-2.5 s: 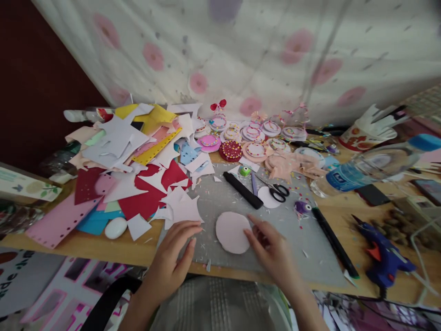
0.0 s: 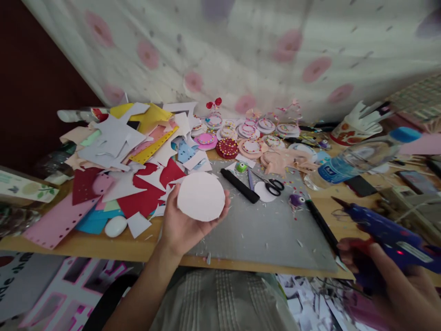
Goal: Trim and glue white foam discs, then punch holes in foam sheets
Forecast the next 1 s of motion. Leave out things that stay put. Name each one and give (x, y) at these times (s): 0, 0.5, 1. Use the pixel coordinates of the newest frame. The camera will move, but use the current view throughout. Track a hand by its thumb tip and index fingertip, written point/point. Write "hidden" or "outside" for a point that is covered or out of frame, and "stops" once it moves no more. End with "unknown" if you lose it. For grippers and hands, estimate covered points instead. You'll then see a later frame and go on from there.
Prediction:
white foam disc: (201, 196) (242, 219) (235, 220)
blue hot glue gun: (386, 239) (422, 266) (324, 229)
left hand: (186, 188)/(218, 183) (249, 233)/(239, 199) (232, 250)/(237, 230)
right hand: (356, 240)/(355, 240) (394, 268)/(364, 255) (301, 236)/(306, 247)

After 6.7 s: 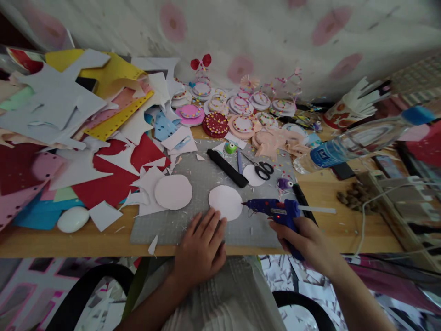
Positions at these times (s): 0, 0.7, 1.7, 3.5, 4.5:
blue hot glue gun: (277, 211) (275, 224) (255, 222) hidden (254, 222)
left hand: (222, 243)/(228, 220) (212, 241)/(218, 219) (211, 240)/(218, 221) (210, 241)/(217, 221) (213, 243)/(221, 225)
right hand: (270, 223)/(284, 246) (268, 235)/(285, 261) (251, 233)/(268, 256) unknown

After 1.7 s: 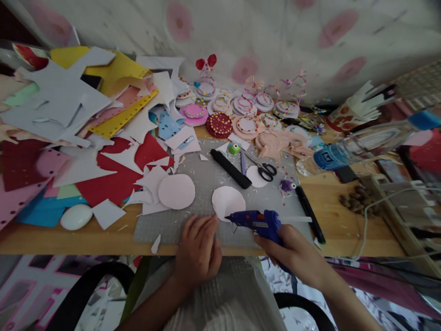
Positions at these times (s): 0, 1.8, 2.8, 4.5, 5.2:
white foam disc: (176, 191) (176, 191) (176, 191) (176, 191) (214, 200)
blue hot glue gun: (259, 223) hidden (258, 223) (306, 211) (377, 214)
left hand: (214, 241)/(221, 221) (213, 241)/(220, 222) (216, 243)/(225, 225) (203, 238)/(218, 219) (218, 217)/(218, 179)

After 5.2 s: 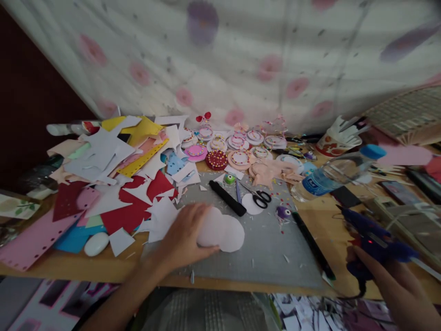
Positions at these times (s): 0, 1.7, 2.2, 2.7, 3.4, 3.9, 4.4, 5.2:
white foam disc: (210, 227) hidden (225, 232) (225, 232) (225, 233) (218, 224) (206, 231) (211, 224)
blue hot glue gun: (373, 241) hidden (366, 242) (357, 245) (356, 243) (379, 243) (323, 245) (297, 244)

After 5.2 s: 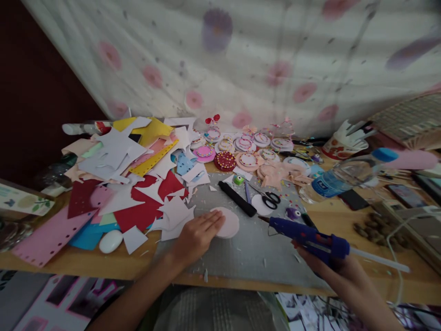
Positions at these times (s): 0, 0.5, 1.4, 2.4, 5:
blue hot glue gun: (314, 242) (314, 239) (292, 222) (260, 222) (268, 225)
left hand: (210, 226)/(227, 219) (207, 223)/(209, 220) (222, 240)/(224, 203) unknown
right hand: (300, 250)/(296, 243) (301, 246)/(296, 240) (282, 231)/(279, 225) (266, 233)/(261, 220) unknown

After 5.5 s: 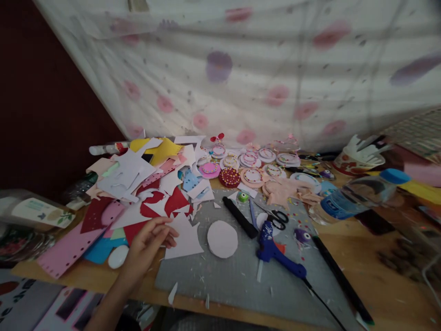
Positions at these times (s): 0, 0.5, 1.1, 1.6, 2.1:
white foam disc: (222, 239) (224, 239) (208, 267) (214, 265) (208, 248)
left hand: (171, 228)/(172, 223) (228, 261)/(224, 222) (196, 259)/(197, 235) (211, 260)/(213, 256) (208, 252)/(207, 247)

